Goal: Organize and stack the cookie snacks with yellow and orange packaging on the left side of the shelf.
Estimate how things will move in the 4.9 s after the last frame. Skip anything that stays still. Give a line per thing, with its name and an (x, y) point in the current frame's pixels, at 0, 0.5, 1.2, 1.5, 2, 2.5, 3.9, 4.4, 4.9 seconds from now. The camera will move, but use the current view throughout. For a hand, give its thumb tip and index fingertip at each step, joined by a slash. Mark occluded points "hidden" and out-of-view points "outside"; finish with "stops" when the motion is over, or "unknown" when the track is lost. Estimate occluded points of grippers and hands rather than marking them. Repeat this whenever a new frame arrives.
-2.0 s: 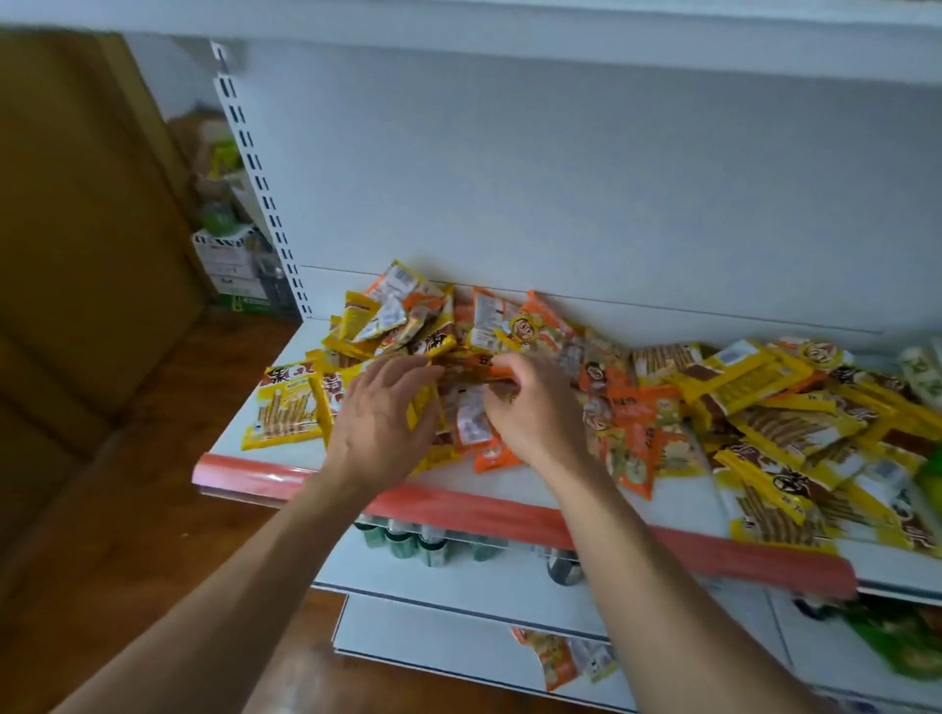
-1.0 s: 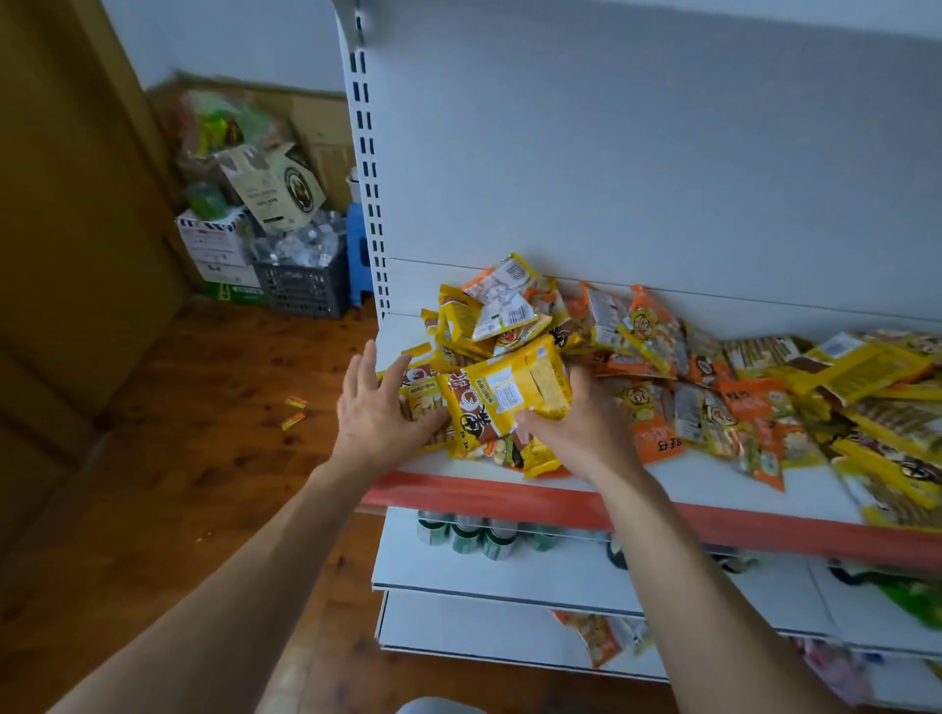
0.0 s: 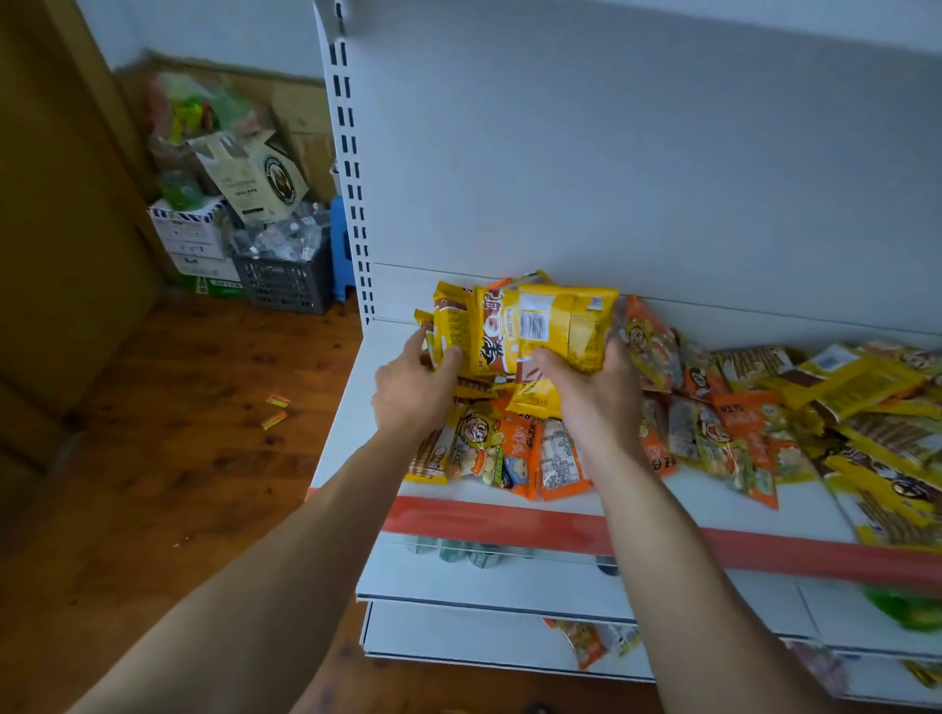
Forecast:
bunch of yellow biscuit-stick packets: (545, 336) (560, 352) (789, 385) outside outside outside outside stops
stack of yellow biscuit-stick packets: (453, 331) (446, 312) (524, 234) (680, 253) outside outside outside outside outside
small orange snack packet: hidden hidden hidden hidden hidden hidden (890, 391) outside outside
left hand: (454, 340)/(428, 327) (441, 330)/(421, 294) (513, 268)/(484, 223) (666, 286)/(647, 236) outside outside/(924, 299) (898, 331)/(883, 308) (889, 352)/(879, 331) (922, 389)/(876, 354)
right hand: (540, 346)/(566, 344) (565, 363)/(595, 355) (660, 362)/(684, 349) (791, 384)/(820, 373) outside outside (925, 369)/(906, 344) outside outside

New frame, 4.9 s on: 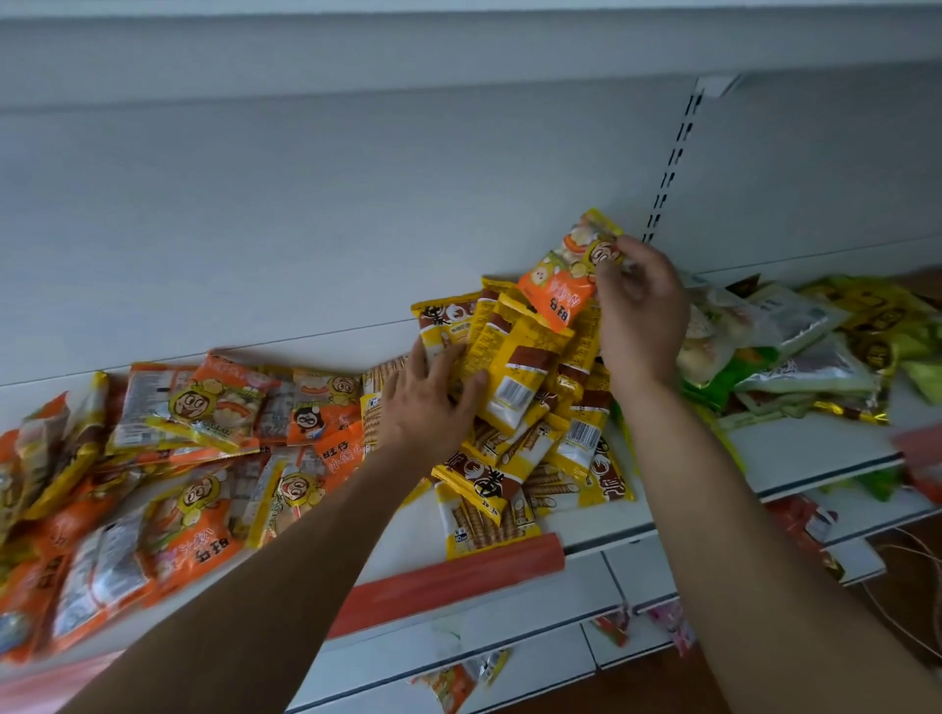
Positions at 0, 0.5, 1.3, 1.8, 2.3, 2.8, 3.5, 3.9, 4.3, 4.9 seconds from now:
stack of yellow biscuit-stick packets: (511, 361) (482, 403) hidden hidden hidden hidden hidden hidden hidden hidden
small orange snack packet: (571, 269) (434, 299) outside outside outside outside stops
left hand: (482, 370)/(462, 340) (393, 347)/(380, 324) outside outside outside outside outside outside outside outside
right hand: (605, 258)/(612, 239) (483, 286)/(478, 251) outside outside outside outside outside outside outside (90, 548)/(125, 499)

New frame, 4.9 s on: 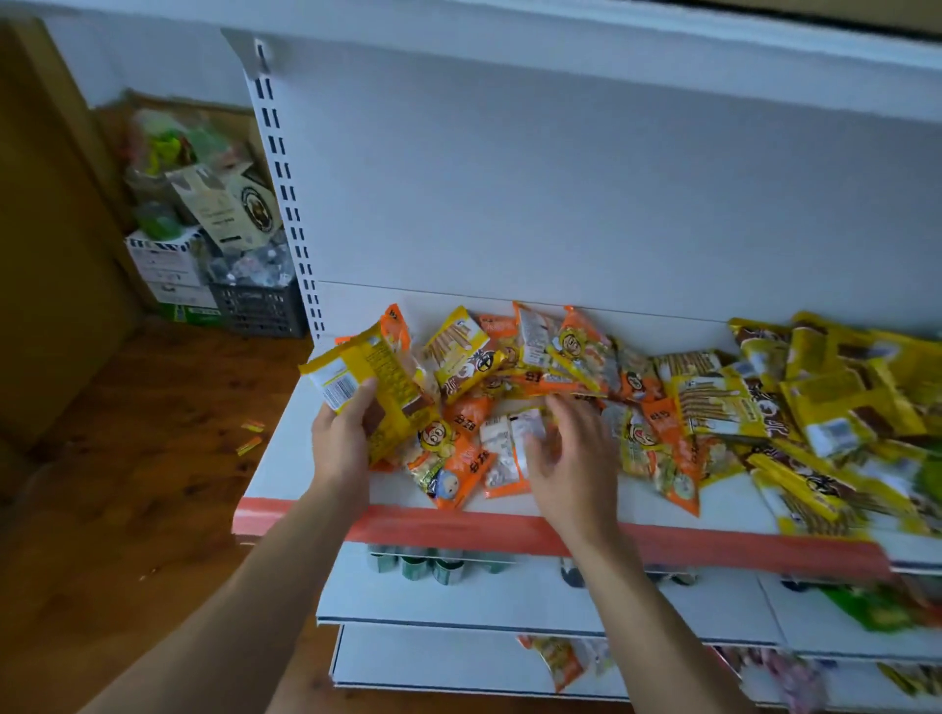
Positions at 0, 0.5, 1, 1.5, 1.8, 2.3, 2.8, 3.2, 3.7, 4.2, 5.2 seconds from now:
yellow biscuit-stick packet: (371, 390) (379, 399) (373, 399) (356, 386) (262, 361) (441, 349) (720, 321) (847, 341) (848, 463) hidden hidden
yellow biscuit-stick packet: (462, 353) (462, 353) (470, 350) (499, 341) (484, 345) (582, 399) (940, 379) (866, 349) (820, 343) (861, 342) (861, 342)
pile of yellow biscuit-stick packets: (832, 420) (832, 420) (832, 420) (832, 420) (832, 420) (832, 420) (832, 420) (832, 420) (832, 420) (799, 422) (794, 428)
left hand: (375, 379)/(380, 378) (388, 395)/(400, 388) (380, 394)/(389, 382) (355, 379)/(362, 364) (262, 349)/(267, 339) (448, 370)/(456, 356) (719, 342)/(731, 317) (837, 356)/(818, 304) (823, 356)/(793, 319) (841, 505)/(819, 433) (747, 420)/(726, 364)
right hand: (528, 430)/(544, 402) (537, 445)/(553, 421) (483, 362)/(489, 389) (521, 358)/(520, 359) (493, 384)/(501, 371) (592, 436)/(603, 428) outside (878, 362)/(876, 350) (887, 375)/(867, 354) (853, 453)/(882, 433) (824, 443)/(849, 412)

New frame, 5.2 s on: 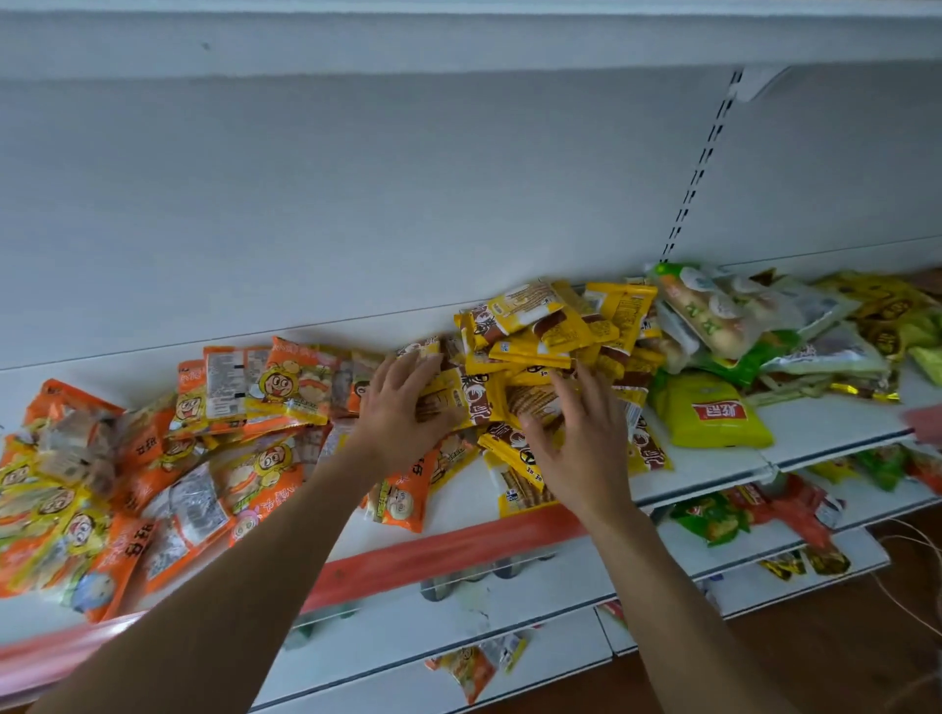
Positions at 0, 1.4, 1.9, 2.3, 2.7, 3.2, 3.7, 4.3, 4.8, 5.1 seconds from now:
pile of yellow biscuit-stick packets: (537, 395) (573, 374) stops
pile of orange snack packets: (199, 464) (199, 464) (199, 464) (199, 464) (199, 464) (199, 464) (222, 452) (221, 448) (221, 456) (235, 451)
handful of orange snack packets: hidden hidden hidden hidden hidden hidden (306, 386) (345, 356) (347, 334) (320, 404)
handful of orange snack packets: hidden hidden hidden hidden hidden hidden (228, 380) (248, 374) (165, 309) (242, 394)
left hand: (459, 407)/(439, 352) (584, 375)/(533, 323) (590, 368)/(550, 321) (541, 368)/(516, 321) (501, 369)/(487, 335) (328, 385)/(302, 334) (252, 423)/(257, 380) (275, 433)/(246, 360) (170, 332)/(143, 306) (295, 451)/(251, 377)
right hand: (525, 413)/(552, 371) (563, 413)/(588, 376) (572, 410)/(598, 373) (593, 394)/(604, 368) (586, 332)/(607, 321) (352, 398)/(369, 355) (308, 430)/(337, 358) (328, 393)/(345, 330) (348, 347)/(357, 330) (303, 443)/(334, 371)

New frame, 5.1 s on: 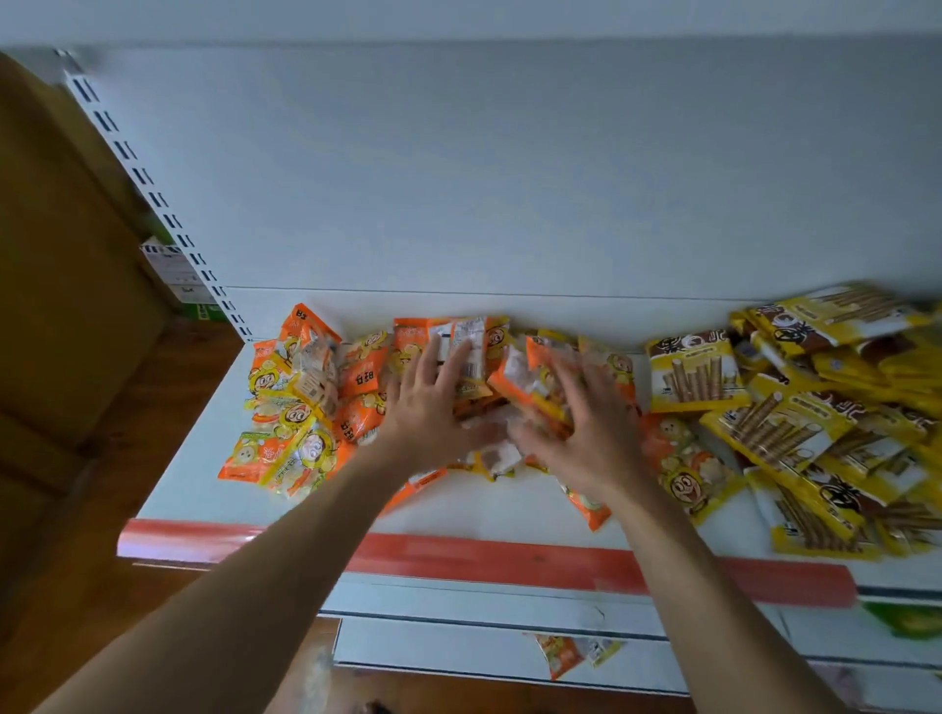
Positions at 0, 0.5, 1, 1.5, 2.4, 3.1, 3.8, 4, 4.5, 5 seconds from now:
pile of orange snack packets: (456, 412) (457, 416) (403, 416) (420, 408) (464, 403) (550, 411) (576, 411) (585, 412) (587, 403) (617, 381)
handful of orange snack packets: (534, 383) (526, 379) (509, 369) (503, 390) hidden hidden hidden hidden hidden hidden
small orange snack packet: hidden hidden hidden hidden hidden hidden (566, 507) (559, 499) (541, 492) (578, 473)
left hand: (499, 422)/(467, 339) (492, 404)/(473, 343) (274, 401)/(247, 345) (400, 440)/(365, 372) (369, 374)/(379, 336) (612, 420)/(597, 340) (496, 396)/(465, 354) (539, 383)/(505, 352) (554, 394)/(528, 352) (620, 345)/(622, 287)
right hand: (516, 419)/(549, 350) (515, 411)/(555, 354) (465, 400)/(511, 340) (411, 430)/(444, 384) (420, 447)/(449, 408) (552, 453)/(664, 398) (584, 411)/(648, 361) (592, 406)/(641, 363) (592, 388)/(627, 360) (646, 343)/(681, 303)

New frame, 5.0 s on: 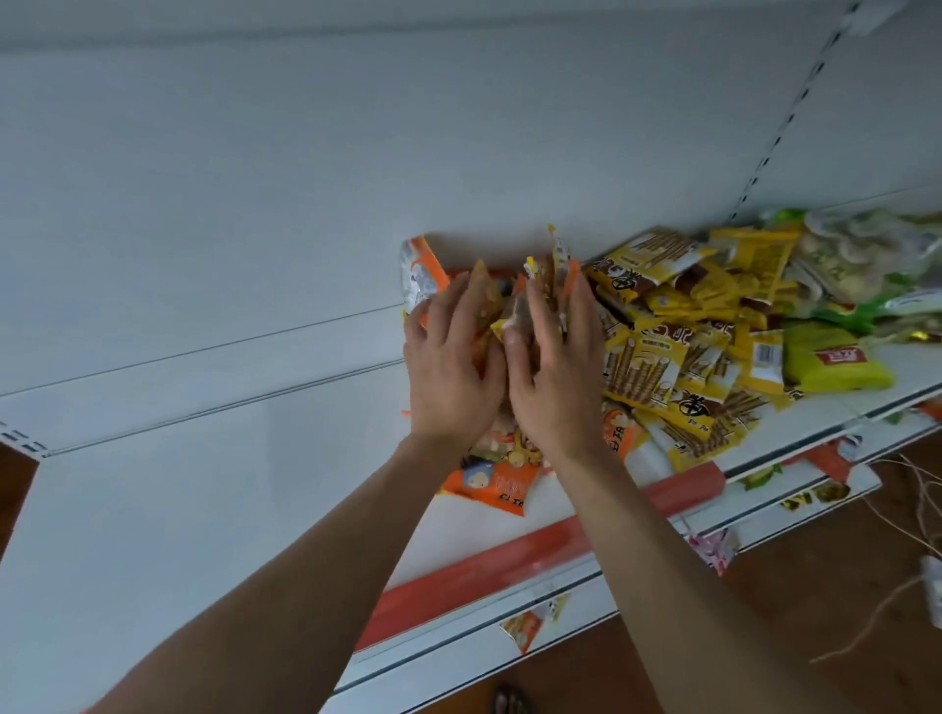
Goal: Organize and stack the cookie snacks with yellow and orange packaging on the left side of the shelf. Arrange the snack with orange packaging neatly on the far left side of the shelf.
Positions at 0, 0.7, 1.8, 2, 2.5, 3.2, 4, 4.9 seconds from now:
pile of orange snack packets: (500, 368) (495, 366) (512, 369) (521, 375) stops
small orange snack packet: hidden (392, 326) (385, 369) (385, 369) (341, 425) (107, 551) (41, 536) (16, 496)
small orange snack packet: (493, 471) (517, 468) (499, 473) (507, 460) (509, 468) (236, 513) (184, 500) (156, 454)
left hand: (494, 336)/(479, 280) (493, 398)/(407, 321) (381, 453)/(357, 399) (376, 452)/(363, 376) (335, 436)/(339, 398) (146, 584)/(136, 497) (87, 556)/(83, 490) (55, 525)/(85, 470)
right hand: (516, 327)/(534, 282) (515, 442)/(585, 359) (477, 470)/(536, 412) (435, 508)/(488, 438) (489, 496)/(493, 441) (190, 568)/(195, 504) (163, 503)/(171, 466) (122, 507)/(131, 445)

